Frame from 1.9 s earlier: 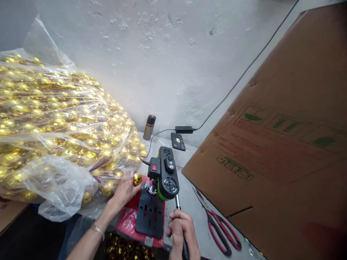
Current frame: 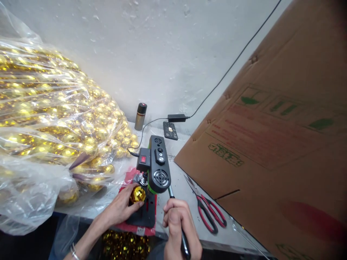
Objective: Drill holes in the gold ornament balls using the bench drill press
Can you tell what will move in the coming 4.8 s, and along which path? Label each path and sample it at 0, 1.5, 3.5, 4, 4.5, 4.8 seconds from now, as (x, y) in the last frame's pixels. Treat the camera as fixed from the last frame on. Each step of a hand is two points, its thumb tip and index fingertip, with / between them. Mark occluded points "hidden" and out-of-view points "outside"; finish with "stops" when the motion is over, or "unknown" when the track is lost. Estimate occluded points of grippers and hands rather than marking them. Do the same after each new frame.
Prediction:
gold ornament ball: (138, 195) (145, 197) (104, 222) stops
left hand: (140, 202)/(140, 187) (145, 208)/(146, 195) (123, 182)/(129, 177) (113, 180)/(114, 184) (110, 171)/(117, 160) (117, 159)/(118, 152)
right hand: (175, 209)/(161, 226) (170, 220)/(158, 228) unknown

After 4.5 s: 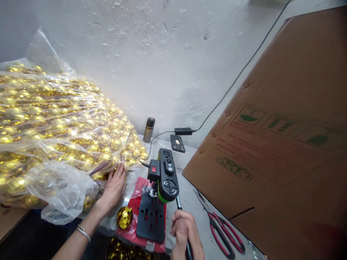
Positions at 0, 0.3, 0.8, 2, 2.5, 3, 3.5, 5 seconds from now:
gold ornament ball: hidden hidden (134, 171) (141, 202) (149, 204) (151, 210) (154, 213) (154, 213)
left hand: (121, 181)/(128, 170) (128, 170)/(129, 163) (135, 176)/(134, 166) (141, 193)/(141, 192) (151, 208)/(148, 194) (151, 221)/(151, 202) (155, 224)/(154, 204) (155, 225)/(156, 204)
right hand: (182, 219)/(169, 231) (182, 219)/(169, 232) (181, 222)/(168, 235) (181, 224)/(172, 237) (180, 224)/(171, 236) (181, 227)/(171, 237) (181, 225)/(170, 236) (178, 232)/(168, 239)

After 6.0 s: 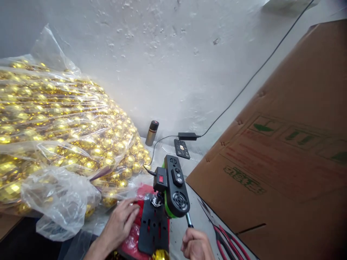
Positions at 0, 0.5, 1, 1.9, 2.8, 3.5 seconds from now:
black and green bench drill press: hidden hidden (168, 193) (166, 184) (165, 179) (164, 177)
red plastic sheet: (140, 224) (140, 224) (141, 226) (144, 214) (145, 210) (145, 210)
left hand: (135, 211)/(140, 210) (130, 191)/(137, 185) (144, 247)/(142, 217) (142, 237)/(144, 205) (131, 192)/(135, 194) unknown

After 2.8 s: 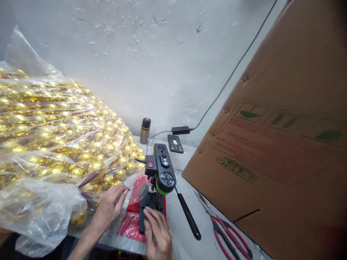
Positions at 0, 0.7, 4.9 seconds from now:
right hand: (147, 220)/(141, 209) (127, 206)/(124, 197) (147, 249)/(145, 229)

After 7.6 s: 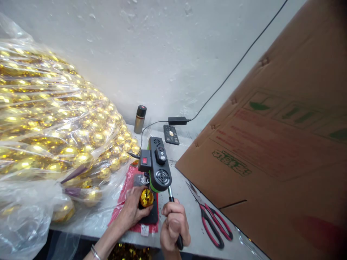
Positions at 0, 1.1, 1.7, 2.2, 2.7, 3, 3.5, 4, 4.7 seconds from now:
gold ornament ball: (146, 198) (147, 197) (142, 215) hidden hidden hidden hidden hidden hidden
gold ornament ball: hidden hidden hidden hidden hidden (136, 197) (142, 192) (146, 198) (146, 198)
left hand: (148, 205)/(148, 189) (148, 205)/(148, 190) (143, 223)/(141, 198) (106, 175)/(110, 169) unknown
right hand: (175, 218)/(163, 225) (166, 220)/(156, 223) (180, 198)/(172, 214) (176, 205)/(169, 223) (178, 202)/(171, 221) (180, 201)/(171, 218) (177, 204)/(170, 222) (177, 206)/(169, 221) (173, 217)/(162, 224)

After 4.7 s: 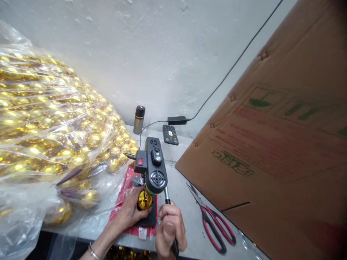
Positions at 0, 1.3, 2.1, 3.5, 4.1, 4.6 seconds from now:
gold ornament ball: (144, 200) (146, 198) (135, 225) hidden hidden hidden
left hand: (147, 206)/(145, 195) (149, 208)/(148, 190) (127, 201)/(129, 189) (144, 204)/(141, 188) (147, 205)/(146, 192) (147, 206)/(145, 193)
right hand: (169, 221)/(158, 227) (168, 219)/(156, 226) (172, 202)/(163, 215) (174, 203)/(164, 221) (170, 214)/(161, 228) (170, 219)/(158, 226)

